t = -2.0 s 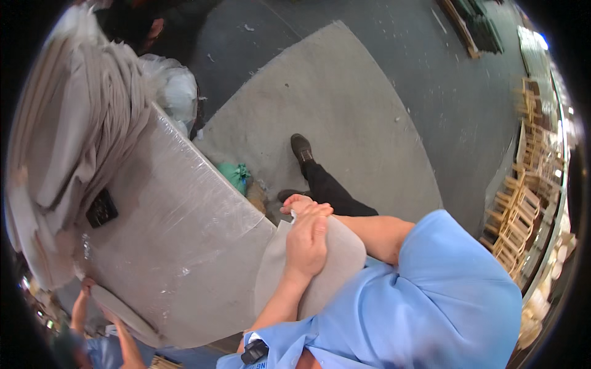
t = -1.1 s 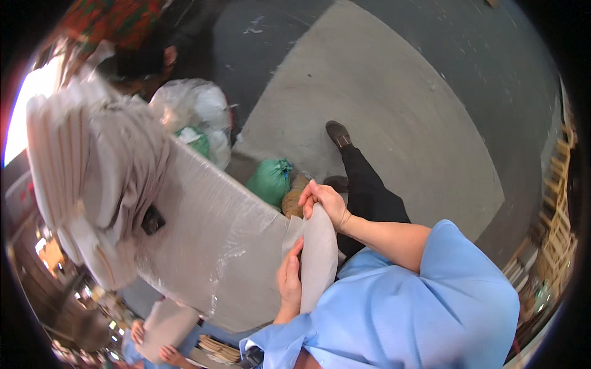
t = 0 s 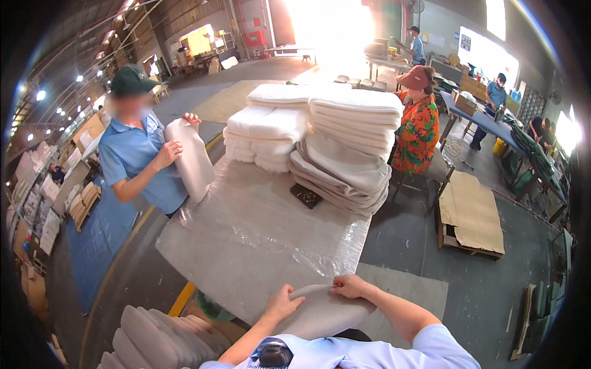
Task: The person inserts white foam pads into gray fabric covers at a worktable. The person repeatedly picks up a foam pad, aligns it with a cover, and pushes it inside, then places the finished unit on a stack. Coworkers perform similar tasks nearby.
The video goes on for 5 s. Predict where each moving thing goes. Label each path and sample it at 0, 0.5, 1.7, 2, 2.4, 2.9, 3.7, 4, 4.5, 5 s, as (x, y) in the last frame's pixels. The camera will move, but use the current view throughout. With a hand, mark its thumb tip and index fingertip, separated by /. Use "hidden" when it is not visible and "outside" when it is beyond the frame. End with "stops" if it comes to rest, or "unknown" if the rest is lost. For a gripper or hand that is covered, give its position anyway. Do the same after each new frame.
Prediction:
gray fabric-covered cushion: (323, 314) (316, 310) (310, 309) (307, 307) (312, 311) (308, 313) (307, 322) (309, 319) (315, 237) (314, 305)
left hand: (303, 298)/(293, 295) (287, 298)/(282, 300) (269, 307)/(264, 303) (259, 307)/(253, 303) (266, 309)/(260, 312) (260, 308)/(254, 314) (258, 315)/(249, 313) (255, 331)/(254, 333) (278, 312)/(270, 303) (272, 296)/(282, 300)
right hand: (328, 293)/(332, 287) (308, 288)/(313, 286) (313, 280)/(316, 279) (310, 278)/(313, 276) (316, 283)/(323, 283) (313, 280)/(320, 281) (327, 276)/(332, 273) (355, 285)/(357, 284) (335, 269)/(342, 245) (329, 316)/(310, 295)

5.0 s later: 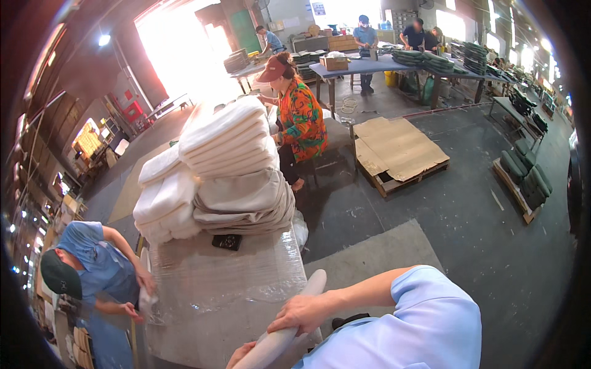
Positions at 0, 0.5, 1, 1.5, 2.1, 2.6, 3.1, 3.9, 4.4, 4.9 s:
gray fabric-covered cushion: (284, 332) (290, 322) (297, 337) (303, 336) (298, 333) (301, 333) (289, 327) (308, 325) (296, 332) (306, 335)
left hand: (249, 345)/(263, 342) (274, 340)/(277, 337) (264, 341)/(264, 341) (266, 339)/(267, 344) (265, 347)/(264, 353) (262, 345)/(262, 352) (276, 350)/(281, 351) (290, 337)/(286, 337) (276, 351)/(271, 349) (285, 361)/(276, 356)
right hand: (298, 336)/(267, 331) (299, 354)/(275, 357) (284, 319)/(283, 314) (279, 313)/(284, 311) (282, 305)/(283, 304) (281, 304)/(281, 305) (292, 335)/(288, 331) (299, 342)/(289, 338) (303, 308)/(300, 300) (309, 305)/(304, 300)

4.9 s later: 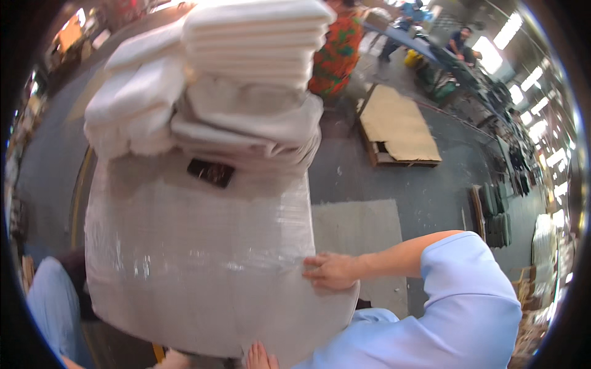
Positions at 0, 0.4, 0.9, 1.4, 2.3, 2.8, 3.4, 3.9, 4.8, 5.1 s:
gray fabric-covered cushion: (303, 315) (302, 314) (302, 311) (292, 303) (286, 306) (288, 311) (289, 306) (287, 307) (300, 311) (291, 312)
left hand: (271, 342)/(256, 332) (274, 343)/(254, 330) (267, 304)/(257, 294) (251, 307)/(246, 309) (241, 316)/(238, 320) (236, 314)/(235, 320) (238, 328)/(236, 331) (233, 328)/(230, 329) (279, 333)/(262, 324) (262, 348)/(249, 338)
right hand: (317, 283)/(306, 272) (309, 277)/(298, 268) (277, 281)/(269, 275) (259, 281)/(263, 283) (263, 278)/(263, 274) (262, 277)/(266, 276) (270, 269)/(273, 267) (270, 279)/(270, 274) (291, 326)/(276, 309) (292, 306)/(281, 290)

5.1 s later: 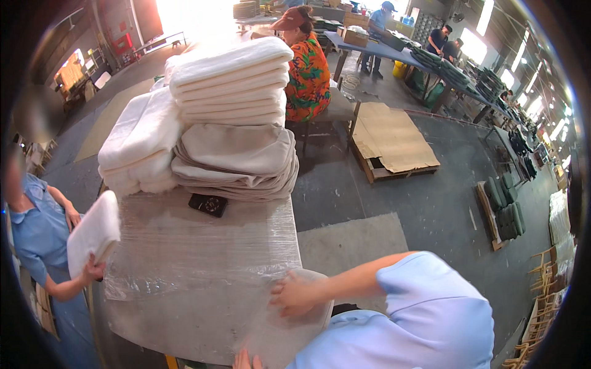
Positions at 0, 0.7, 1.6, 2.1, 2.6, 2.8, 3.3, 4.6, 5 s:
gray fabric-covered cushion: (286, 325) (291, 327) (288, 317) (286, 322) (288, 328) (289, 330) (288, 329) (277, 337) (284, 322)
left hand: (260, 358)/(251, 350) (267, 363)/(252, 353) (255, 319)/(245, 319) (249, 327)/(245, 331) (246, 324)/(246, 331) (244, 336)/(242, 343) (230, 351)/(223, 352) (221, 335)/(248, 334) (261, 334)/(260, 334)
right hand: (284, 318)/(275, 305) (293, 307)/(288, 292) (270, 299)/(261, 294) (266, 296)/(270, 295) (261, 291)/(266, 291) (267, 293)/(271, 293) (274, 268)/(272, 255) (301, 337)/(267, 335) (302, 346)/(277, 351)

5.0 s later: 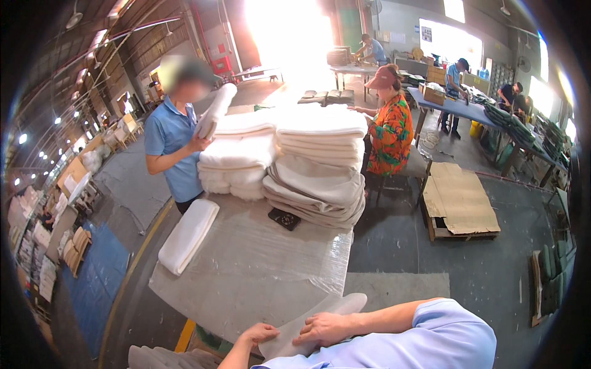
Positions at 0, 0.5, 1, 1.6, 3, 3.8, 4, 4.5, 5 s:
gray fabric-covered cushion: (309, 325) (312, 330) (310, 333) (315, 335) (314, 337) (320, 337) (321, 340) stops
left hand: (284, 331)/(284, 333) (279, 337)/(275, 333) (282, 334)/(280, 337) (282, 328)/(280, 334) (272, 337)/(270, 345) (290, 324)/(287, 329) (291, 321)/(287, 327) (279, 336)/(274, 344) (265, 348)/(258, 343)
right hand: (315, 345)/(292, 341) (319, 315)/(314, 310) (305, 306)/(310, 306) (310, 303)/(311, 304) (315, 296)/(320, 300) (315, 298)/(320, 303) (317, 297)/(322, 301) (314, 295)/(318, 302) (325, 285)/(327, 280)

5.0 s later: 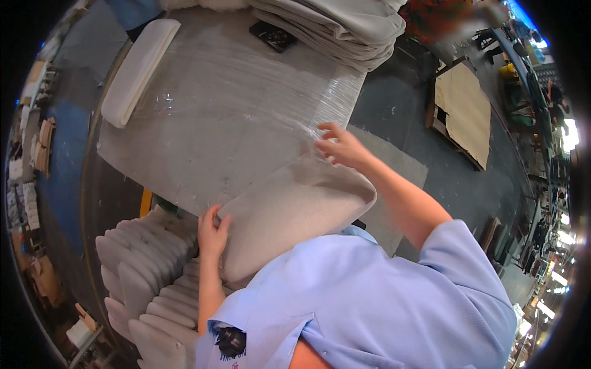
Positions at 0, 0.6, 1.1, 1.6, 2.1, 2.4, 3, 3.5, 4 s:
gray fabric-covered cushion: (291, 212) (257, 193) (246, 155) (212, 161) (278, 191) (295, 199) (301, 206) (303, 210) (299, 205)
left hand: (229, 218)/(221, 210) (179, 209)/(196, 203) (205, 180)/(217, 174) (217, 155)/(236, 154) (276, 186)/(284, 199) (287, 179)/(278, 175) (296, 168)/(292, 166) (294, 167)/(293, 163) (304, 173)/(295, 163)
right hand: (317, 141)/(318, 133) (322, 184)/(322, 160) (299, 166)/(298, 136) (277, 157)/(277, 137) (323, 185)/(310, 178) (319, 195)/(314, 189) (325, 195)/(317, 189) (311, 196)/(304, 194) (312, 184)/(305, 183)

